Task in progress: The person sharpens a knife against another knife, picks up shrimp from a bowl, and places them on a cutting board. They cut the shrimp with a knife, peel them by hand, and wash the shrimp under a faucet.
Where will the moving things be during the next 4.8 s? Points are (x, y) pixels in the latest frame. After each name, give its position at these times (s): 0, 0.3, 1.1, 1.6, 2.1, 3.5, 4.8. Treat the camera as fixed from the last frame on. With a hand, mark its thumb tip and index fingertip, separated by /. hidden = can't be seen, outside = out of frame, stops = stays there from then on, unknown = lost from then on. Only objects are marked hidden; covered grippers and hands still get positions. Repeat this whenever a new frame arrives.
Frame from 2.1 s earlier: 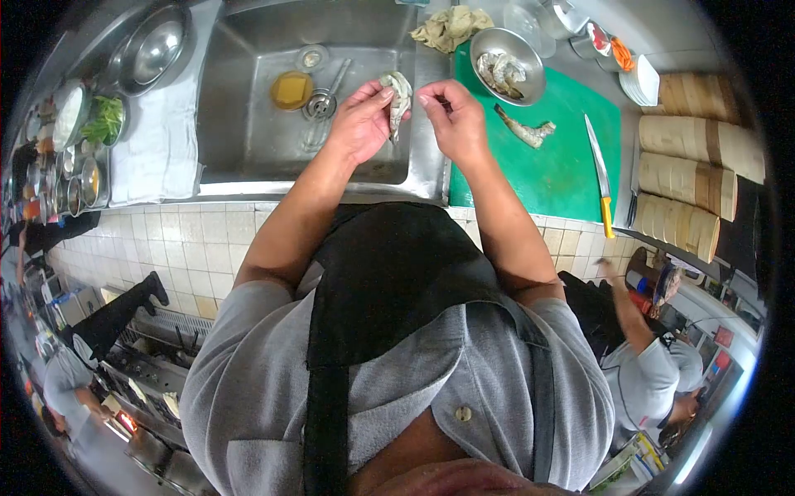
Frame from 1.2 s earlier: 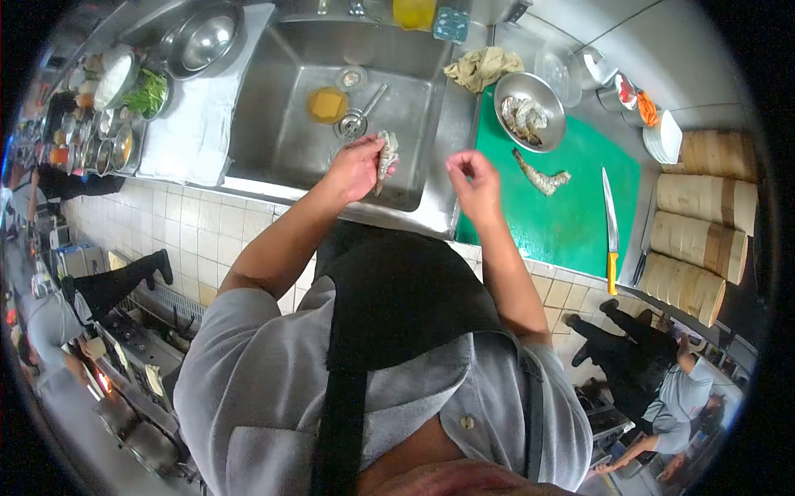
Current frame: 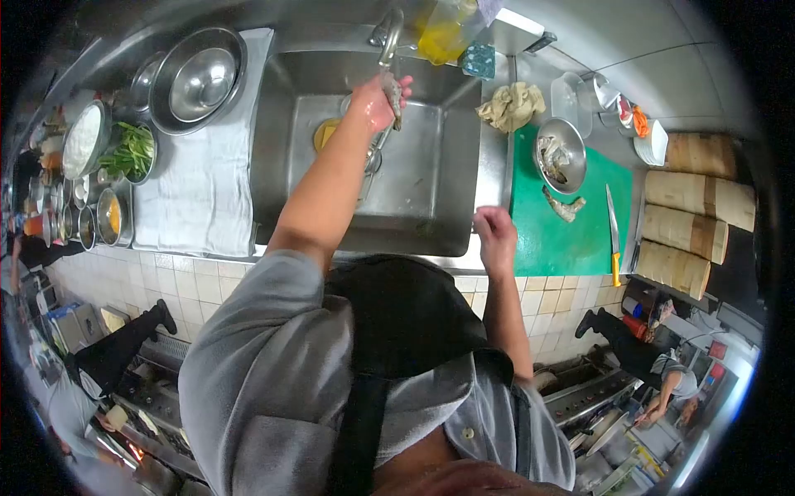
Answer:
raw grey shrimp: (394, 95) (386, 111) (390, 96) (386, 94) (387, 99) (379, 100) (478, 118)
left hand: (383, 70)/(394, 74) (376, 85)/(389, 84) (379, 76)/(401, 82) (374, 79)/(391, 77) (368, 78)/(376, 78) (367, 78)/(376, 79) (393, 101)/(396, 102)
right hand: (476, 216)/(478, 214) (398, 127)/(403, 122) (391, 106)/(395, 103) (394, 100)/(395, 100) (400, 91)/(400, 83) (417, 92)/(416, 90) (491, 127)/(494, 116)

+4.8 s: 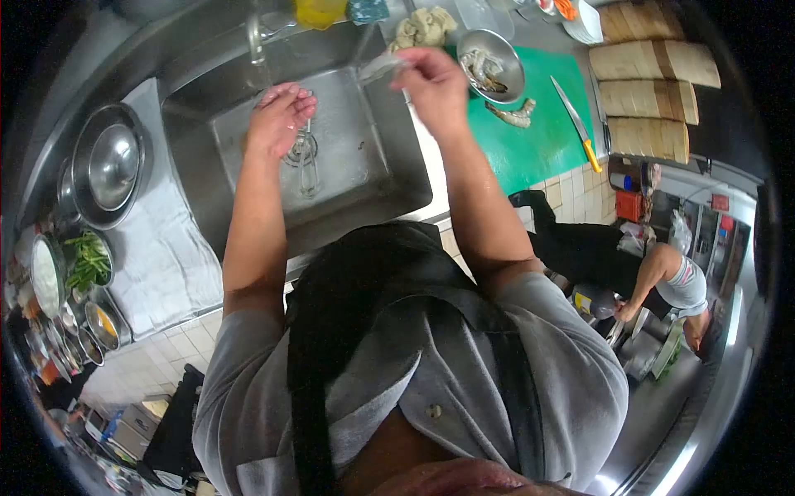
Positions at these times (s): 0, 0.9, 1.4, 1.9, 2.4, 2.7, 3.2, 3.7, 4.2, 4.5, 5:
raw grey shrimp: (508, 118) (441, 98) (286, 85) (266, 96) (276, 85) (275, 92) (267, 86) (263, 85) (261, 81) (265, 82) (276, 100)
left hand: (291, 87)/(296, 86) (291, 106)/(297, 100) (270, 73)/(272, 68) (254, 84)/(261, 84) (270, 82)/(280, 76) (268, 81)/(276, 74) (258, 81)/(265, 72) (259, 82)/(261, 76) (253, 77)/(253, 73) (262, 73)/(258, 66) (268, 75)/(278, 71)
right hand: (399, 69)/(397, 56) (444, 119)/(445, 114) (287, 71)/(279, 74) (279, 68)/(278, 61) (286, 51)/(276, 45) (280, 70)/(277, 61) (277, 69)/(276, 69) (279, 66)/(276, 69) (293, 83)/(298, 84) (308, 94)/(308, 97) (332, 121)/(337, 119)

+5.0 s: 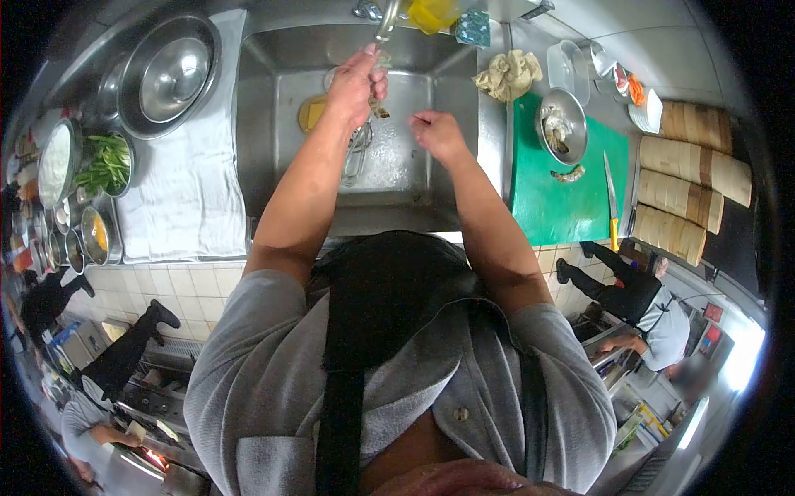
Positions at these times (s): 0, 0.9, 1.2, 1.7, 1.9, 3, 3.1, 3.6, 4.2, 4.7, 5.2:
raw grey shrimp: (378, 82) (443, 111) hidden hidden hidden hidden hidden hidden hidden hidden hidden
raw grey shrimp: (571, 175) (571, 175) (569, 174) (565, 173) (525, 160) (378, 72) (379, 72) (384, 70) (377, 63) (364, 81) (371, 94)
left hand: (374, 55)/(384, 55) (384, 63)/(384, 55) (391, 67)/(395, 59) (381, 92)/(381, 85) (399, 113)/(398, 108) (366, 62)/(380, 60) (367, 60)/(382, 60) (369, 59)/(385, 58) (360, 54)/(376, 47) (347, 70)/(354, 64) (376, 64)/(380, 65)
right hand: (407, 122)/(410, 121) (446, 115)/(436, 115) (580, 141)/(571, 137) (559, 169)/(559, 182) (519, 162)/(516, 168) (388, 61)/(388, 62) (388, 63)/(388, 63) (403, 58)/(399, 62) (389, 76)/(392, 73) (375, 66)/(378, 64) (408, 78)/(405, 73)

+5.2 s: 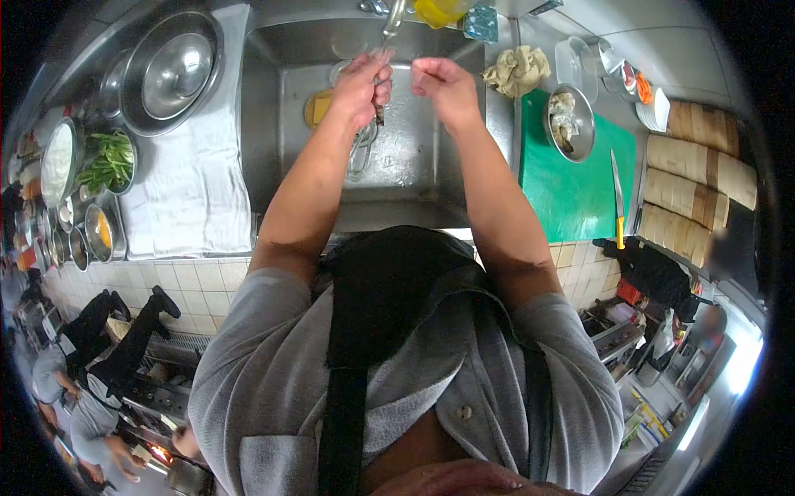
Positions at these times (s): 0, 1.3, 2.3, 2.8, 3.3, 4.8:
crumpled beige cloth: (515, 71) (515, 71) (529, 68) (484, 70) (378, 80) (372, 106)
left hand: (383, 59)/(386, 60) (383, 58)/(382, 55) (370, 79)/(368, 73) (414, 91)/(404, 66) (363, 75)/(362, 63) (383, 60)/(387, 60)
right hand: (415, 73)/(413, 68) (532, 145)/(523, 142) (480, 56)/(488, 40) (434, 70)/(431, 67) (428, 62)/(426, 63) (370, 121)/(375, 108)

